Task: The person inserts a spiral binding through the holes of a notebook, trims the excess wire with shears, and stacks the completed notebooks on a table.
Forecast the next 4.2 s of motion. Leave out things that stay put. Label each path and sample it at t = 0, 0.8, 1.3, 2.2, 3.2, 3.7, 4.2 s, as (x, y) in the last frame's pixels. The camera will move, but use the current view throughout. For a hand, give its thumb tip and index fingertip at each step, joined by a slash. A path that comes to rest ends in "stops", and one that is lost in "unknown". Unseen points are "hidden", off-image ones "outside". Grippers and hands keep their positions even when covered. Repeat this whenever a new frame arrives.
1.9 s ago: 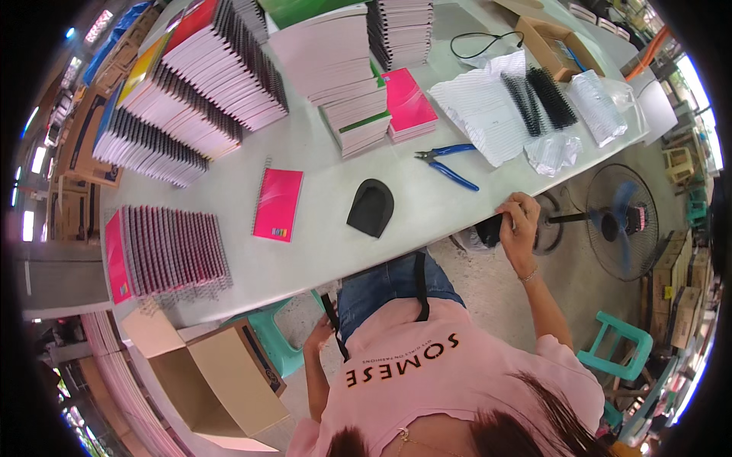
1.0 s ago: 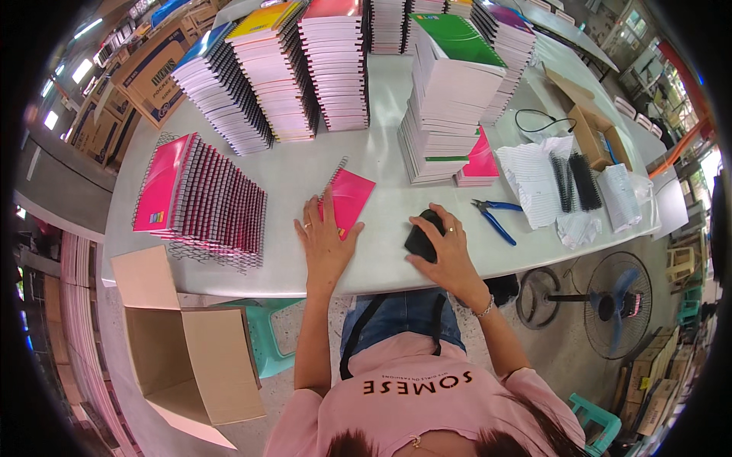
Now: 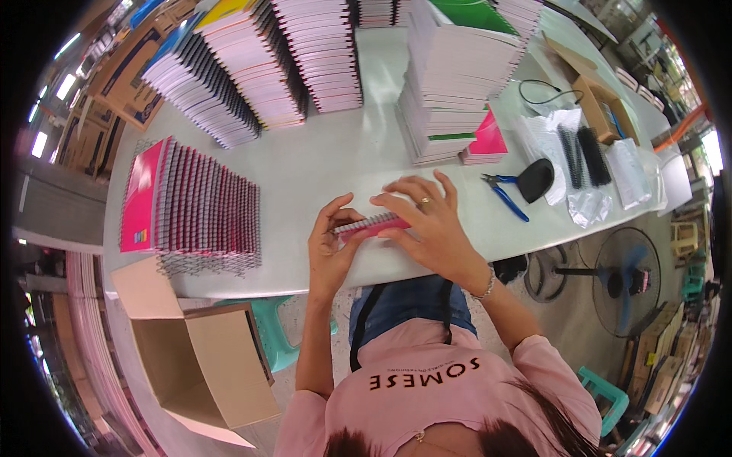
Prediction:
pink spiral notebook: (373, 228) (392, 222) (397, 219) (385, 214) (388, 217) (388, 219) (242, 194)
blue-handled wire shears: (504, 190) (505, 185) (531, 168) (444, 231) (376, 266) (385, 277) (464, 194)
left hand: (367, 235)/(350, 197) (371, 230)/(372, 211) (376, 223)/(380, 206) (365, 220)/(364, 205) (363, 234)/(365, 213) (355, 242)/(360, 217) (203, 223)/(177, 195)
right hand: (389, 229)/(381, 204) (506, 201)/(515, 190) (526, 172)/(530, 166) (429, 243)/(433, 222) (380, 285)/(381, 247) (382, 279)/(373, 266) (462, 205)/(463, 182)

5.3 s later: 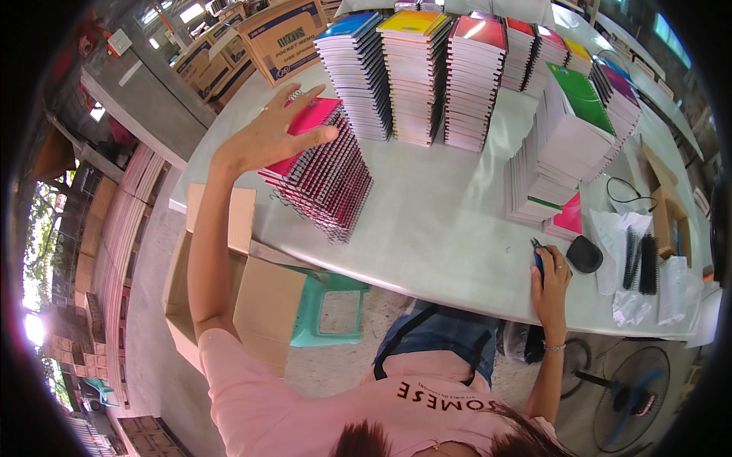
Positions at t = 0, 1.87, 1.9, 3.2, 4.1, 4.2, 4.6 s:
pink spiral notebook: (300, 131) (310, 122) (311, 117) (286, 129) stops
pink spiral notebook: (568, 216) (568, 216) (568, 216) (561, 202) (523, 280) (514, 278) (465, 256)
left hand: (333, 135)/(315, 89) (341, 146)/(322, 103) (341, 149)/(321, 105) (482, 284)/(503, 248) (508, 267)/(530, 252) (493, 269)/(514, 260) (445, 254)/(466, 243)
right hand: (537, 269)/(542, 250) (548, 262)/(551, 246) (550, 263)/(553, 248) (566, 217)/(574, 222) (544, 282)/(547, 273) (553, 277)/(555, 268) (621, 269)/(630, 273)

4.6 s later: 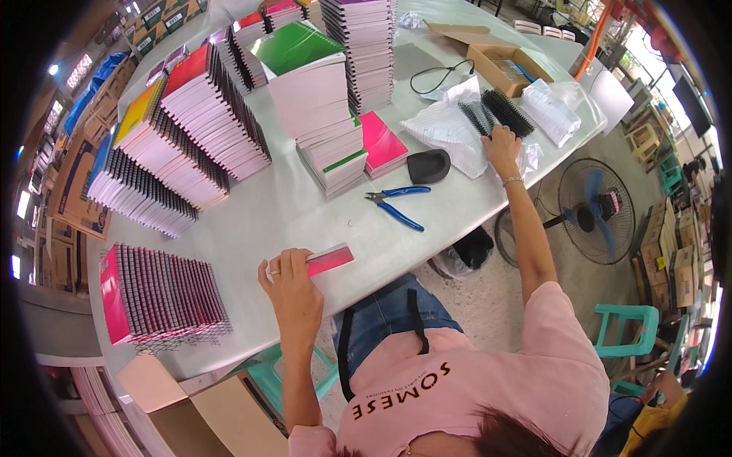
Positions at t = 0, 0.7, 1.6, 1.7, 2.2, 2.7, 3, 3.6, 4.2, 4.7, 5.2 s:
black rubber pad: (428, 167) (428, 167) (428, 167) (428, 167) (428, 167) (428, 167) (428, 167) (406, 181) (350, 249) (344, 248) (343, 264)
pink spiral notebook: (319, 263) (321, 266) (318, 269) (318, 268) (317, 267) (319, 263) (318, 268) (317, 277) stops
black spiral binding coil: (485, 128) (446, 151) (399, 215) (385, 227) (386, 235) (381, 233) (381, 231) (381, 261) (384, 279) (381, 279) (370, 279)
left hand: (301, 278)/(307, 255) (359, 255)/(323, 258) (353, 255)/(326, 259) (356, 254)/(327, 257) (355, 258)/(324, 254) (334, 257)/(306, 247) (334, 263)/(297, 258) (330, 280)/(290, 268) stops
right hand: (482, 138)/(492, 134) (458, 139)/(448, 136) (389, 221)/(384, 209) (377, 237)/(370, 225) (367, 249)/(361, 241) (351, 249)/(351, 242) (348, 254)/(347, 243) (407, 207)/(408, 193) (366, 271)/(365, 254) (362, 260)/(365, 252) (371, 287)/(373, 267)

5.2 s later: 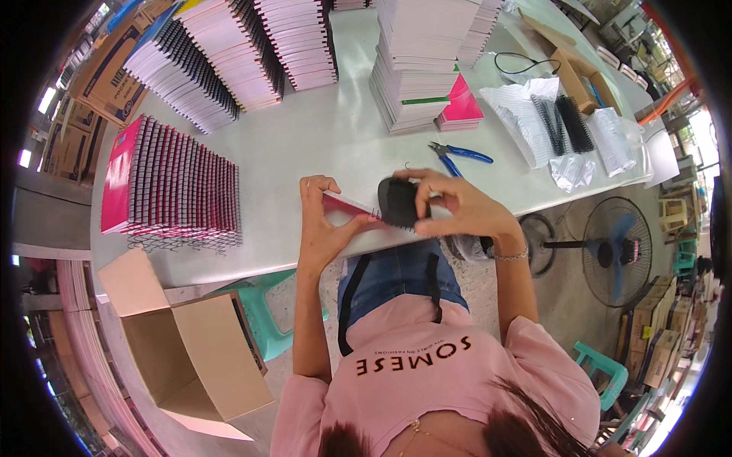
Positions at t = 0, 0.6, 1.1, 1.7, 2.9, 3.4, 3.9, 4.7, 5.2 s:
black rubber pad: (401, 202) (391, 207) (389, 202) (371, 222) (377, 162) stops
blue-handled wire shears: (455, 157) (455, 157) (455, 157) (455, 157) (463, 157) (367, 237) (356, 241) (356, 245) (400, 212)
pink spiral notebook: (355, 210) (349, 214) (350, 217) (337, 210) (370, 203) (370, 197) (367, 196) (369, 196) (351, 195)
black spiral binding coil: (412, 230) (398, 233) (382, 226) hidden (380, 186) (376, 181) (367, 181) (368, 183) (345, 176)
left hand: (371, 219)/(334, 189) (374, 225)/(331, 191) (376, 228)/(327, 183) (375, 226)/(330, 179) (343, 206)/(340, 201) (347, 211)/(341, 200) (342, 213)/(336, 199) (340, 226)/(340, 202) (332, 215)/(318, 194)
right hand: (418, 236)/(425, 216) (409, 230)/(416, 215) (413, 243)/(417, 227) (402, 253)/(404, 234) (458, 168)/(465, 143) (370, 253)/(371, 217) (360, 257)/(360, 221) (357, 256)/(355, 224) (400, 223)/(396, 210)

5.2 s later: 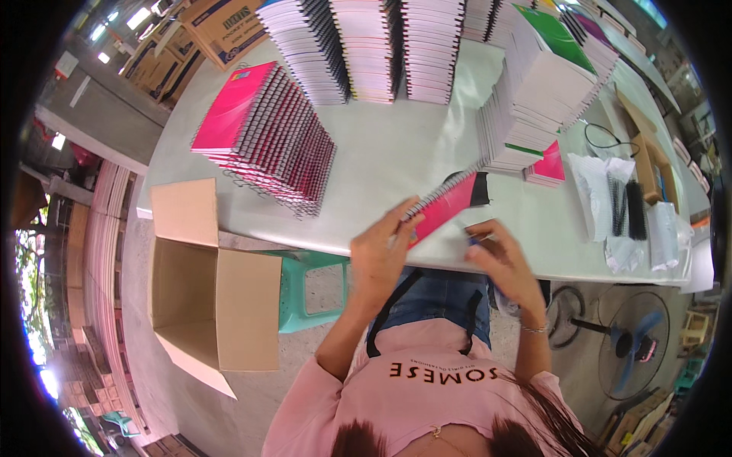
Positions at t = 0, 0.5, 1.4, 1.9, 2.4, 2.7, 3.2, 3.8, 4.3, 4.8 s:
blue-handled wire shears: (474, 239) (550, 210) (550, 211) (551, 211) (554, 214) stops
pink spiral notebook: (439, 209) (190, 88) (223, 109) (224, 108) (228, 99) stops
black spiral binding coil: (440, 190) (168, 71) (209, 94) (209, 94) hidden hidden hidden hidden hidden hidden
pink spiral notebook: (549, 163) (549, 163) (549, 163) (549, 163) (549, 163) (549, 163) (573, 167) (493, 228) (451, 227) (454, 224)
left hand: (418, 221)/(411, 197) (150, 115)/(145, 106) (184, 129)/(188, 127) (167, 129)/(200, 105) (167, 125)/(205, 99) (150, 153)/(172, 121) (358, 169)/(355, 147) (477, 220)/(480, 212) (438, 224)/(448, 214) (478, 243)/(452, 216)
right hand: (471, 249)/(470, 236) (546, 212)/(552, 197) (545, 212)/(551, 196) (546, 211)/(551, 197) (560, 206)/(565, 198) (569, 164)/(570, 162) (573, 180)/(582, 181) (610, 204)/(618, 209) (614, 210)/(619, 213) (633, 204)/(632, 196)

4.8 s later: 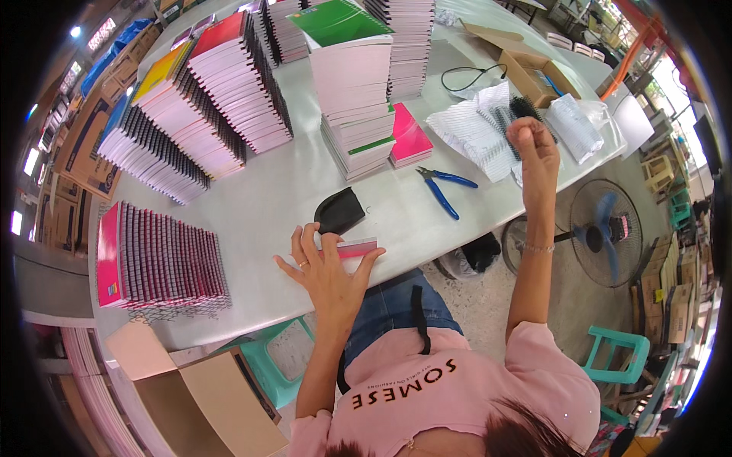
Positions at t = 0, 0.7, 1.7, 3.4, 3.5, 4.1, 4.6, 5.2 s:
black rubber pad: (340, 211) (340, 211) (340, 211) (346, 219) (345, 219) (369, 253) (351, 234) (354, 264)
pink spiral notebook: (343, 250) (346, 250) (342, 246) (315, 263) (315, 263) (314, 262) (314, 265) (320, 265)
black spiral binding coil: (507, 129) (408, 224) (409, 224) (382, 264) (381, 264) (392, 263) (340, 266) (342, 268)
left hand: (377, 252)/(339, 243) (379, 242)/(340, 241) (367, 243)/(340, 232) (331, 268)/(288, 246) (332, 267)/(288, 245) (334, 266)/(283, 241) (336, 271)/(282, 237) (346, 273)/(295, 235)
right hand: (517, 127)/(513, 120) (393, 237)/(392, 226) (385, 234)/(385, 225) (350, 253)/(346, 227) (351, 252)/(345, 227) (383, 270)/(372, 260) (365, 272)/(354, 252) (372, 280)/(357, 263)

